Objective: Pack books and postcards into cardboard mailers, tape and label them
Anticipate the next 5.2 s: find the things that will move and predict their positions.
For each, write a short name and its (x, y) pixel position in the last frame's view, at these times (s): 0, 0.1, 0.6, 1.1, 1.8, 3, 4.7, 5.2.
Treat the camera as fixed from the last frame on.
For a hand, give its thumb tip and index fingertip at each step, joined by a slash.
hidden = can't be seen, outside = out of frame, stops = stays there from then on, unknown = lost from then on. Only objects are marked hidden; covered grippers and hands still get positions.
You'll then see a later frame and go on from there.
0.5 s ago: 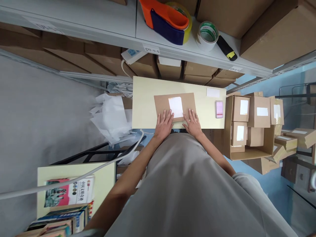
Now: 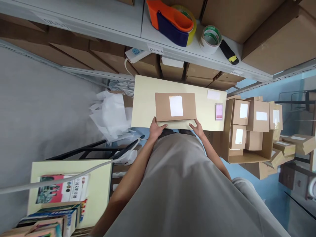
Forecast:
small taped cardboard box with white labels: (176, 107) (176, 105) (175, 111) (175, 109) (192, 110) (195, 115) hidden (265, 145)
right hand: (189, 121)/(193, 115) (190, 120)/(194, 114) (193, 115)/(195, 110) (185, 113)/(194, 104) (211, 112)/(211, 110) (209, 131)/(205, 131) unknown

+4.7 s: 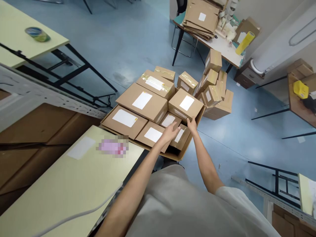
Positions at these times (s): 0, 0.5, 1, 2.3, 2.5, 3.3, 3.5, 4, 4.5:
left hand: (179, 126)/(177, 122) (125, 163)/(131, 162) outside unknown

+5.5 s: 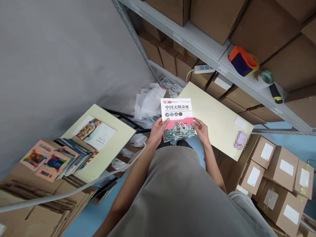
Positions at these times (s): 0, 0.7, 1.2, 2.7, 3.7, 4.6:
white and pink book with Chinese title: (178, 119) (192, 112) (188, 101) (226, 97) (223, 90) (199, 89)
left hand: (170, 119)/(170, 117) (183, 117)/(185, 113) (187, 111)/(191, 109) (207, 109)/(205, 104) (210, 115)/(210, 116) (197, 104)/(198, 106)
right hand: (192, 123)/(192, 118) (201, 122)/(203, 117) (195, 117)/(197, 112) (221, 109)/(214, 109) (210, 105)/(208, 106) (202, 107)/(205, 105)

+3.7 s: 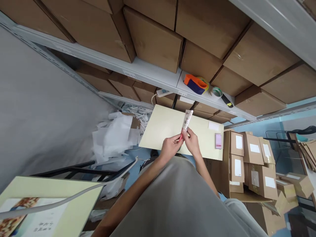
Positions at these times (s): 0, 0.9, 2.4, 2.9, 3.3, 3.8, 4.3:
white and pink book with Chinese title: (186, 125) (172, 128) (159, 137) (162, 135) (156, 128) (153, 132) (166, 135)
left hand: (185, 139)/(185, 137) (170, 133)/(172, 131) (151, 147)/(152, 137) (139, 141)/(149, 137) (148, 148)/(154, 144) (133, 131)/(139, 130) (160, 152)/(166, 149)
right hand: (182, 130)/(181, 128) (175, 134)/(178, 128) (163, 141)/(164, 138) (172, 141)/(180, 133) (144, 144)/(151, 135) (161, 139)/(162, 134) unknown

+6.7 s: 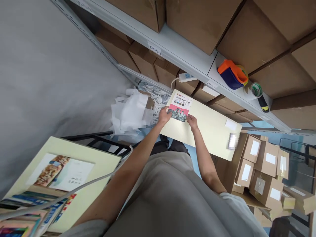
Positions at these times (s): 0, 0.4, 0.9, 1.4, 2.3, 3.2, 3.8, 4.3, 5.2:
translucent white foam wrapping sheet: hidden hidden hidden (125, 116) (119, 113) (147, 107) (187, 122) (189, 120) (196, 125)
left hand: (171, 113)/(171, 107) (162, 130)/(161, 126) (138, 132)/(137, 129) (122, 124)/(120, 124) (116, 116)/(113, 116) (145, 116)/(151, 114) (185, 124)/(182, 128) unknown
right hand: (186, 117)/(187, 115) (173, 127)/(174, 126) (141, 127)/(143, 126) (126, 132)/(132, 136) (127, 132)/(132, 137) (154, 112)/(154, 115) (195, 123)/(196, 123) (192, 128)/(191, 123) (209, 136)/(207, 141)

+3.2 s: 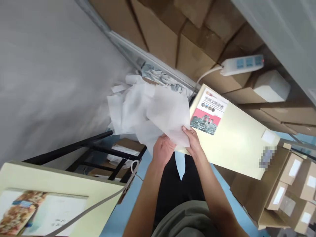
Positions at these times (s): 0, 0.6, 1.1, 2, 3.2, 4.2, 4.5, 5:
white and pink book with Chinese title: (209, 111) (209, 111) (209, 111) (209, 111) (231, 132) (224, 135) (224, 136) (220, 134)
translucent white foam wrapping sheet: (169, 115) (219, 133) (224, 132) (228, 136) (239, 138) (232, 138) (235, 140) (232, 139)
left hand: (169, 133)/(176, 127) (217, 137)/(212, 141) unknown
right hand: (184, 125)/(179, 126) (230, 135)/(228, 134) (226, 142)/(224, 136) (242, 150)/(239, 156) (248, 141)/(237, 138) (231, 143)/(231, 136) (231, 142)/(230, 135) (229, 140)/(227, 134)

